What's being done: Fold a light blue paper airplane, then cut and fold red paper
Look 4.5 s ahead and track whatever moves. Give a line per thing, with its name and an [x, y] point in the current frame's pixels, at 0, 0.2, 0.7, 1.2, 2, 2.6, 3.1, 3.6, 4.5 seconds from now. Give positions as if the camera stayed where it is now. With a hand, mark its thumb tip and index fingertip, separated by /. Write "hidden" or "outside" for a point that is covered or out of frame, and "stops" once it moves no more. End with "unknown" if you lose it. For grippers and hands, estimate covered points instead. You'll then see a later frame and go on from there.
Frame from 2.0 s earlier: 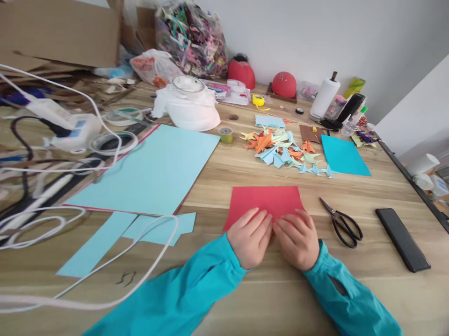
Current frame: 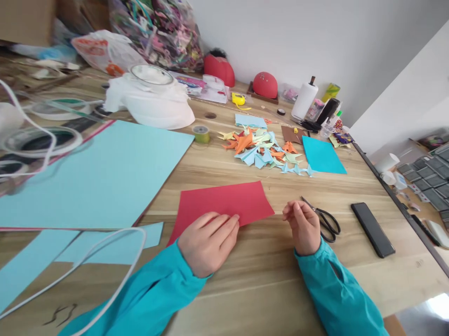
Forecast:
red paper sheet: [223, 207] [224, 207] [227, 209] [228, 210] [230, 208] [229, 207] [226, 206] [235, 210] [242, 212]
left hand: [236, 229]/[241, 228] [237, 230]/[242, 228] [237, 231]/[244, 229] [237, 234]/[244, 230] [234, 232]/[242, 228] [232, 230]/[240, 225] [228, 230]/[238, 226] [234, 237]/[244, 231] [203, 197]/[211, 188]
right hand: [296, 205]/[289, 206] [288, 209]/[289, 216] [284, 213]/[285, 222] [267, 227]/[272, 214] [282, 218]/[283, 228] [285, 213]/[283, 216] [284, 213]/[287, 202] [274, 227]/[264, 225] unknown

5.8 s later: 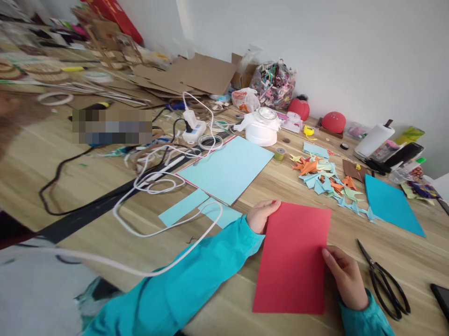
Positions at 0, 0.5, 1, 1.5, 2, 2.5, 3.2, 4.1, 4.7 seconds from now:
red paper sheet: [294, 255] [302, 286] [288, 324] [284, 282] [278, 254] [286, 284] [303, 237] [305, 223] [294, 210]
black scissors: [383, 281] [383, 281] [383, 281] [383, 281] [383, 281] [383, 281] [383, 281] [379, 273] [358, 254]
left hand: [285, 201]/[290, 208] [293, 218]/[294, 214] [308, 259]/[297, 267] [291, 218]/[283, 227] [282, 205]/[276, 207] [294, 222]/[288, 230] [284, 203]/[299, 208] [303, 221]/[302, 211] [287, 206]/[289, 201]
right hand: [322, 252]/[314, 251] [329, 249]/[323, 264] [304, 268]/[304, 286] [319, 266]/[326, 287] [337, 261]/[336, 276] [322, 261]/[317, 253] [340, 242]/[333, 243] [382, 280]/[384, 272] [360, 250]/[349, 233]

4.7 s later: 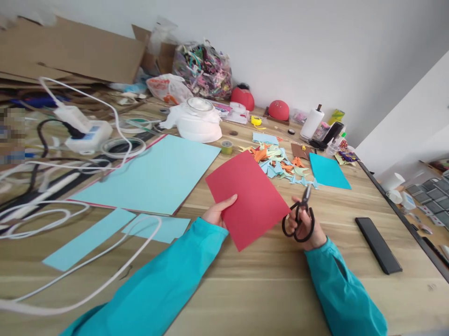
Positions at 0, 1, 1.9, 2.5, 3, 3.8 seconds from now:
black scissors: [300, 216] [296, 236] [296, 237] [295, 235] stops
left hand: [238, 196]/[241, 190] [232, 191]/[234, 188] [238, 195]/[239, 190] [243, 198]/[236, 189] [245, 202]/[248, 195] [251, 204]/[246, 194]
right hand: [301, 212]/[295, 202] [314, 216]/[280, 224] [311, 215]/[273, 222] [309, 216]/[273, 214] [309, 214]/[278, 207] [307, 215]/[281, 206]

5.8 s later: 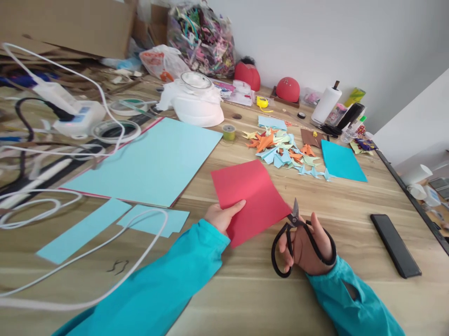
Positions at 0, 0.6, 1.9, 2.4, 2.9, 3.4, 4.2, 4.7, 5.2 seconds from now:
red paper sheet: [249, 195] [248, 183] [245, 182] [247, 184] [244, 183] [248, 187] [244, 183] [249, 188] [244, 184]
black scissors: [300, 236] [304, 237] [306, 240] [306, 238] [307, 238] stops
right hand: [309, 211]/[282, 207] [320, 211]/[283, 206] [322, 212]/[288, 203] [327, 213]/[290, 202] [328, 215]/[289, 202] [324, 215]/[286, 206] [326, 214]/[287, 205] [324, 214]/[285, 206] [326, 213]/[289, 203]

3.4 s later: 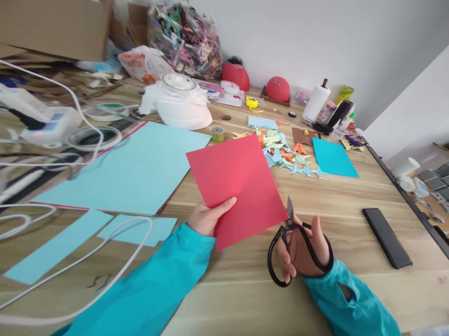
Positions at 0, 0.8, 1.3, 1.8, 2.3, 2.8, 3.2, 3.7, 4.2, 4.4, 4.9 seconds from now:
red paper sheet: [237, 189] [232, 186] [237, 191] [232, 187] [240, 193] [235, 191] [240, 196] [242, 210] [242, 217] [241, 219] [247, 219]
black scissors: [297, 240] [299, 240] [299, 241] [300, 240] [300, 245] [302, 240] [302, 243] [304, 247] [303, 251] [304, 250] [305, 246]
left hand: [239, 197]/[233, 186] [235, 193]/[228, 183] [239, 198]/[234, 189] [236, 194]/[229, 183] [240, 199]/[238, 190] [237, 196]/[233, 187] [240, 199]/[236, 190] [223, 190]/[231, 188] [237, 203]/[240, 198] [239, 204]/[242, 200] [242, 205]/[247, 206]
right hand: [315, 213]/[277, 206] [316, 212]/[278, 205] [315, 212]/[276, 206] [317, 211]/[281, 203] [312, 211]/[273, 210] [317, 211]/[278, 206] [314, 210]/[276, 207] [314, 213]/[273, 216] [314, 221]/[273, 217] [315, 219]/[271, 220] [320, 226]/[275, 236]

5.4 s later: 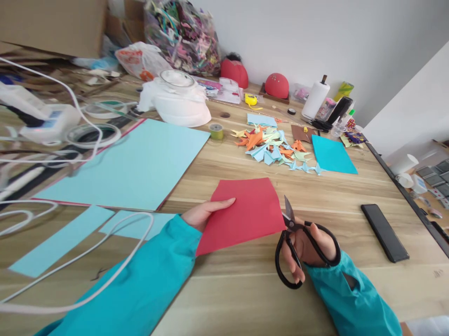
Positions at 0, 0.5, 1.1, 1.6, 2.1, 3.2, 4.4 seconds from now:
left hand: [239, 200]/[245, 202] [242, 202]/[244, 197] [232, 196]/[237, 189] [237, 197]/[238, 191] [236, 194]/[234, 185] [235, 192]/[231, 181] [241, 201]/[241, 191]
right hand: [326, 230]/[285, 250] [316, 221]/[282, 224] [321, 234]/[288, 239] [307, 228]/[272, 219] [308, 209]/[275, 207] [316, 207]/[279, 201] [315, 209]/[271, 211]

